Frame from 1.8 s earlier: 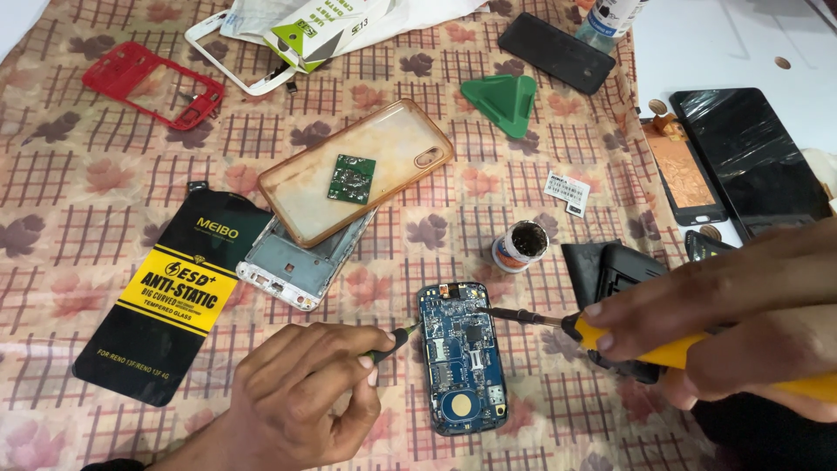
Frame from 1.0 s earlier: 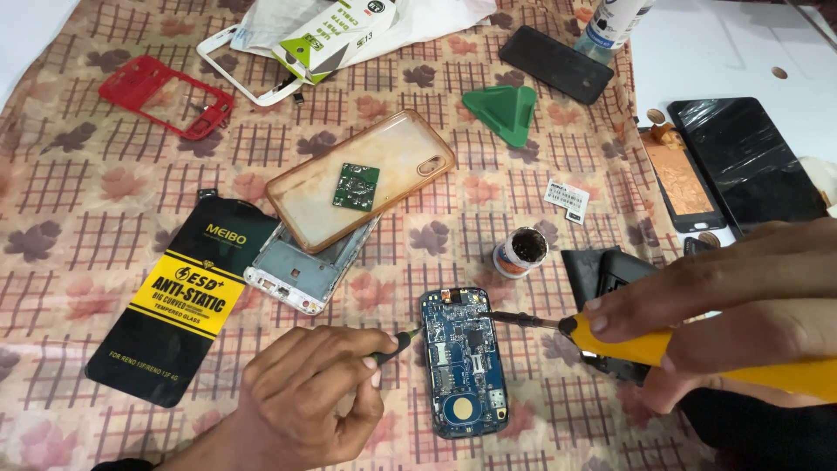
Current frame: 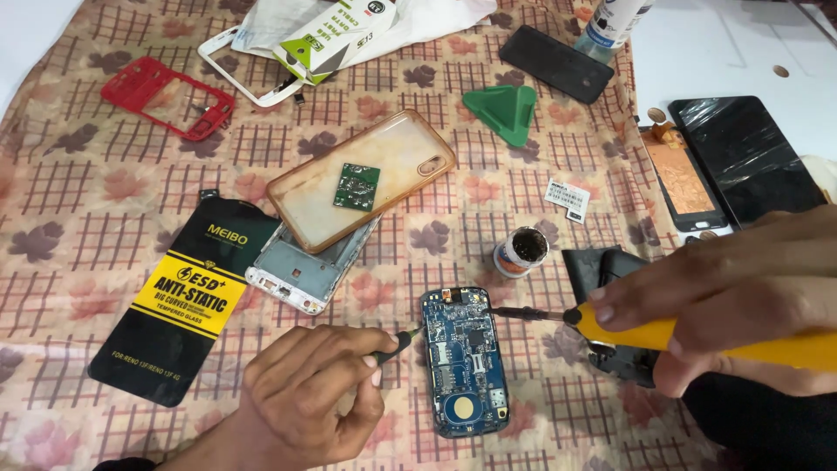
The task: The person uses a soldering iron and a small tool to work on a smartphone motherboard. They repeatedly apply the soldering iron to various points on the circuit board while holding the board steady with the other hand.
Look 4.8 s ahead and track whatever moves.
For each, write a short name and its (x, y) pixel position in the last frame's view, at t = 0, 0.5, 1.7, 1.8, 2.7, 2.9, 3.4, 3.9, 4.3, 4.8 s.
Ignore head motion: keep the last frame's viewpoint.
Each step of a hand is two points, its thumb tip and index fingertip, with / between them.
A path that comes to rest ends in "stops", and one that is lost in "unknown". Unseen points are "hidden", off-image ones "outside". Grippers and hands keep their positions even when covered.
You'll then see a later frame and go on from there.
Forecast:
yellow soldering iron: (649, 335) (648, 334) (645, 311) (646, 312) (662, 319) (669, 325) (659, 305) (657, 314) stops
left hand: (370, 364)/(352, 357) (370, 363)/(352, 356) (368, 366)/(351, 368) (365, 369)/(350, 374) (367, 367)/(354, 363) (361, 368)/(349, 374) (363, 366)/(353, 371) (363, 368)/(350, 377) (366, 364)/(350, 365) (364, 364)/(350, 365)
right hand: (663, 381)/(695, 356) (657, 369)/(674, 352) (658, 340)/(674, 319) (658, 311)/(679, 308) (707, 348)/(633, 326) (733, 351)/(646, 329) (691, 334)/(694, 300) (685, 349)/(694, 308) (693, 358)/(702, 314) (708, 341)/(702, 330)

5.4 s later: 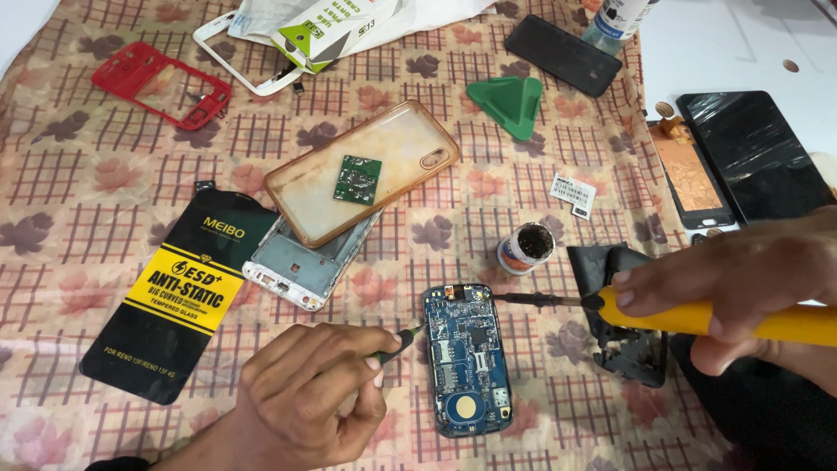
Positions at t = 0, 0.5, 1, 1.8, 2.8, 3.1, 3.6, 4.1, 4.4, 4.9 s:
right hand: (715, 340)/(705, 331) (707, 366)/(731, 357) (711, 359)/(721, 323) (714, 365)/(734, 350) (695, 345)/(712, 297) (701, 337)/(716, 316) (695, 342)/(702, 320) (695, 346)/(705, 318) (669, 357)/(641, 324) (685, 342)/(684, 322)

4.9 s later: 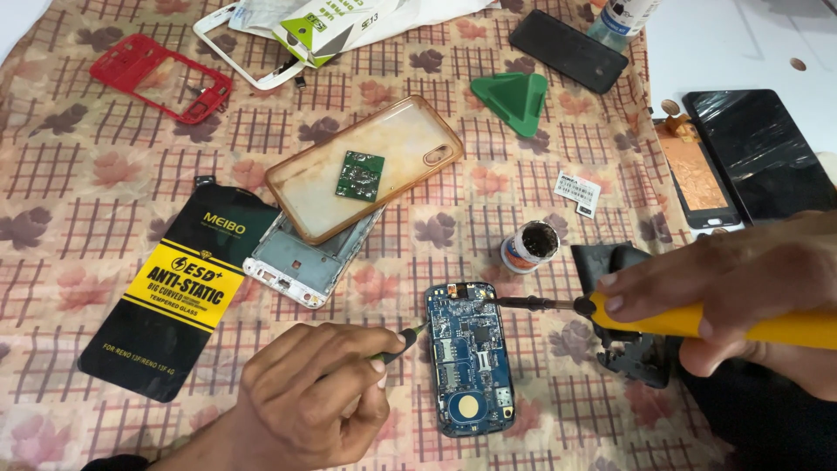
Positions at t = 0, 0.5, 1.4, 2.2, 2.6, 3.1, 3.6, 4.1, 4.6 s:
yellow soldering iron: (664, 321) (662, 317) (757, 286) (662, 270) (769, 267) outside (758, 354) (647, 342) (634, 337)
right hand: (692, 344)/(691, 324) (660, 351)/(684, 305) (719, 352)/(724, 295) (688, 316)/(691, 285) (784, 315)/(758, 272) (782, 346)/(772, 291) (781, 391)/(779, 338) (652, 371)/(685, 342) (636, 359)/(660, 325)

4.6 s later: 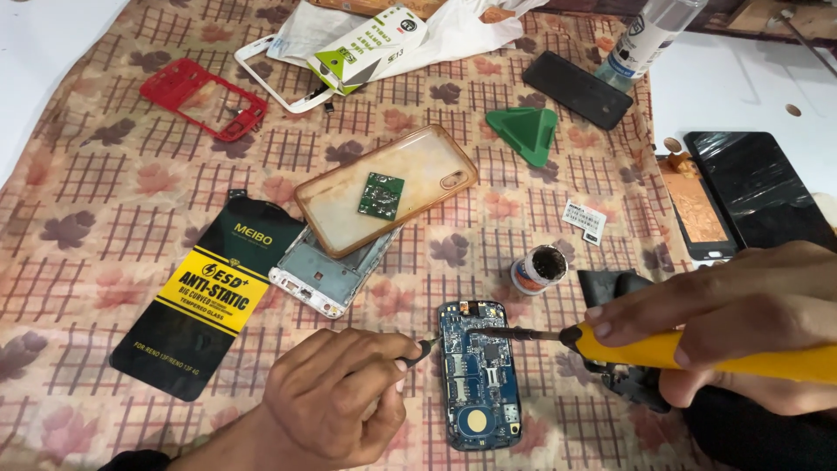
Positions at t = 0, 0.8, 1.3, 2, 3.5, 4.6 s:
yellow soldering iron: (649, 351) (646, 356) (650, 354) (640, 383) (646, 361) (647, 353)
right hand: (649, 373)/(674, 339) (655, 379)/(664, 359) (647, 383)/(676, 363) (678, 424)/(694, 402) (641, 393)/(673, 381) (640, 382)/(669, 335)

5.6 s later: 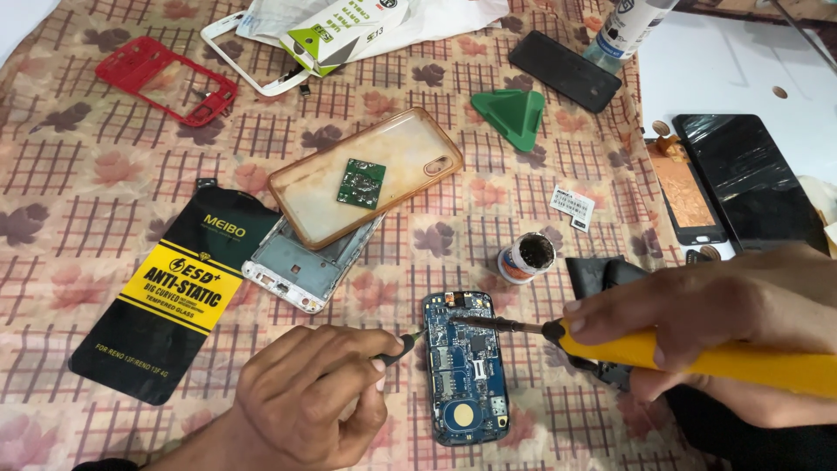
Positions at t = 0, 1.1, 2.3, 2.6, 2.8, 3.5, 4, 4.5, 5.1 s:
yellow soldering iron: (632, 349) (636, 352) (636, 354) (672, 405) (668, 445) (657, 450) (653, 452) (650, 454) (647, 458)
right hand: (635, 398)/(655, 350) (647, 391)/(670, 347) (644, 394)/(669, 345) (704, 467)/(716, 411) (713, 447)/(695, 430) (691, 434)/(769, 438) (678, 444)/(760, 436) (680, 458)/(749, 451) (677, 467)/(707, 453)

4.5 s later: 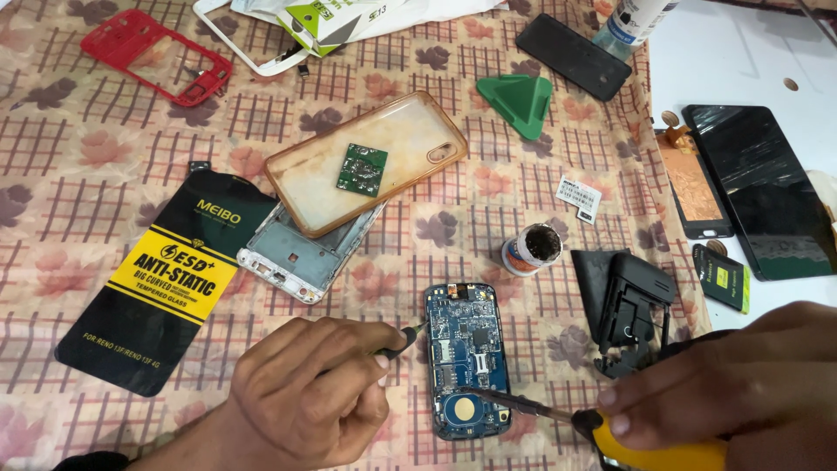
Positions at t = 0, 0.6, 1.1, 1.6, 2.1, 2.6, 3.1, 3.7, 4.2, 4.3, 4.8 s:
yellow soldering iron: (663, 455) (661, 460) (660, 464) (660, 465) (658, 467) (611, 457) (602, 455) stops
green and black screwdriver: (388, 352) (385, 357) (382, 362) (378, 371) (366, 396) (361, 390) (356, 303) (336, 299) stops
left hand: (368, 357)/(359, 359) (377, 364)/(363, 366) (374, 363)/(358, 373) (378, 373)/(360, 377) (384, 423)/(358, 416) (369, 398)/(341, 412) (335, 286)/(326, 261) (371, 366)/(400, 344) (372, 372)/(407, 346) stops
right hand: (696, 461)/(768, 455) (694, 470)/(724, 457) outside/(707, 446) outside/(697, 452) outside/(680, 459) outside (683, 470)/(634, 456) (691, 461)/(633, 453) stops

